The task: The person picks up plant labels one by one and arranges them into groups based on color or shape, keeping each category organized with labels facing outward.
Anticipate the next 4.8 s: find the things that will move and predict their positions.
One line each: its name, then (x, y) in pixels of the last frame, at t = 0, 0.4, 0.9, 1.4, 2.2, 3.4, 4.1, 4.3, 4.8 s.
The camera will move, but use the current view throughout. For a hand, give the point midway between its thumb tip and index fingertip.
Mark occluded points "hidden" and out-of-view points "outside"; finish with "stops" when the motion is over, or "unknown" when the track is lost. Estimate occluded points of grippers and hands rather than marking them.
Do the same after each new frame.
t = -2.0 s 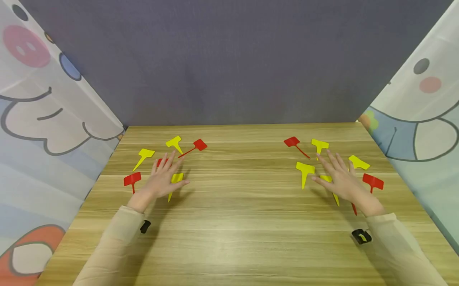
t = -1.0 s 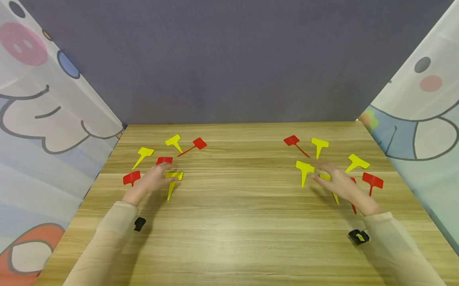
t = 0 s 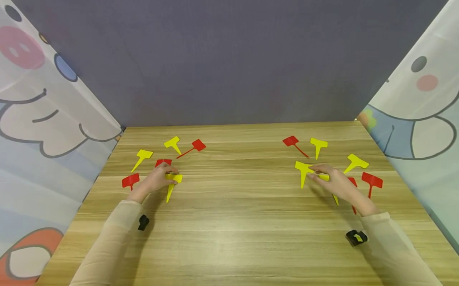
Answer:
yellow T-shaped plant label: (173, 182) (173, 182) (175, 182) (182, 178) (205, 167) (221, 162) stops
left hand: (173, 181) (173, 180) (174, 181) (181, 175) (206, 161) (221, 157) stops
right hand: (313, 174) (312, 173) (311, 174) (310, 175) (302, 172) (294, 172) (286, 170) stops

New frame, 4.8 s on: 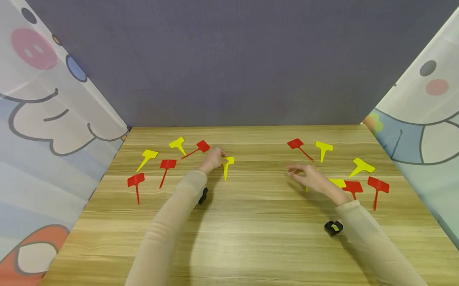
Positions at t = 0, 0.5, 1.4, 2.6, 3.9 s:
left hand: (227, 161) (226, 160) (226, 170) stops
right hand: (289, 173) (297, 173) (309, 170) stops

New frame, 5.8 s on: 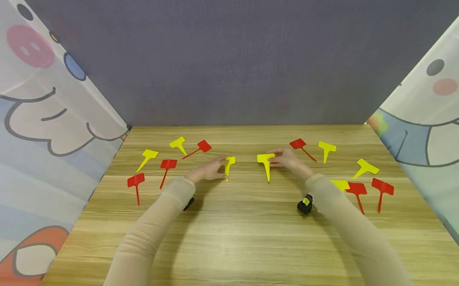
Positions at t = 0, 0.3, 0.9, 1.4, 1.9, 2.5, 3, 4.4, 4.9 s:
yellow T-shaped plant label: (266, 163) (259, 163) (250, 161) (247, 162) stops
right hand: (269, 158) (262, 157) (252, 157) (249, 158) (247, 158) (245, 159) (245, 160) (261, 159) (274, 161)

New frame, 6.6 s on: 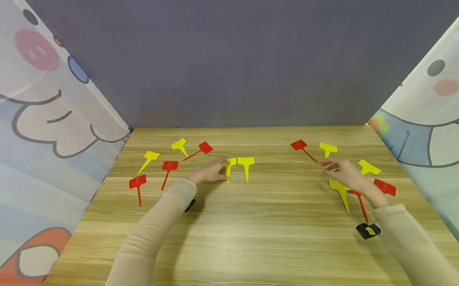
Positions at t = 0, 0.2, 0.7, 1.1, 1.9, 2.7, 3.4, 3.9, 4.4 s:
yellow T-shaped plant label: (341, 190) (341, 190) (341, 190) (341, 190) (341, 189) (340, 189) (339, 187) (325, 182) (309, 175)
right hand: (324, 168) (329, 169) (339, 176) (341, 179) (339, 184) (338, 185) (335, 184) (324, 177) (308, 171)

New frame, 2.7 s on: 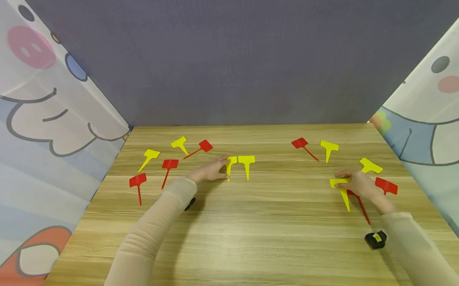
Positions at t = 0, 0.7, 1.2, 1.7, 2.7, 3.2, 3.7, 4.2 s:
yellow T-shaped plant label: (342, 188) (340, 186) (326, 181) (311, 174) (282, 163) (272, 162) (268, 161) (265, 162)
right hand: (340, 184) (336, 182) (325, 176) (309, 170) (281, 158) (269, 157) (267, 156) (264, 157)

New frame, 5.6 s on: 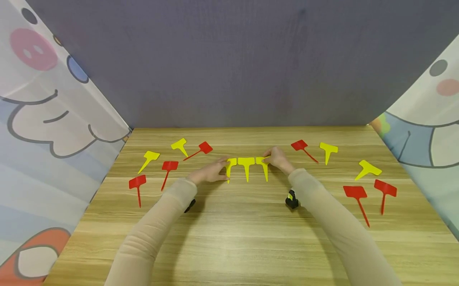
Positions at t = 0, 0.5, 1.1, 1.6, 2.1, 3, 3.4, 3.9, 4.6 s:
right hand: (264, 160) (263, 158) (277, 152) (288, 147) (302, 146) (325, 144) (327, 145) stops

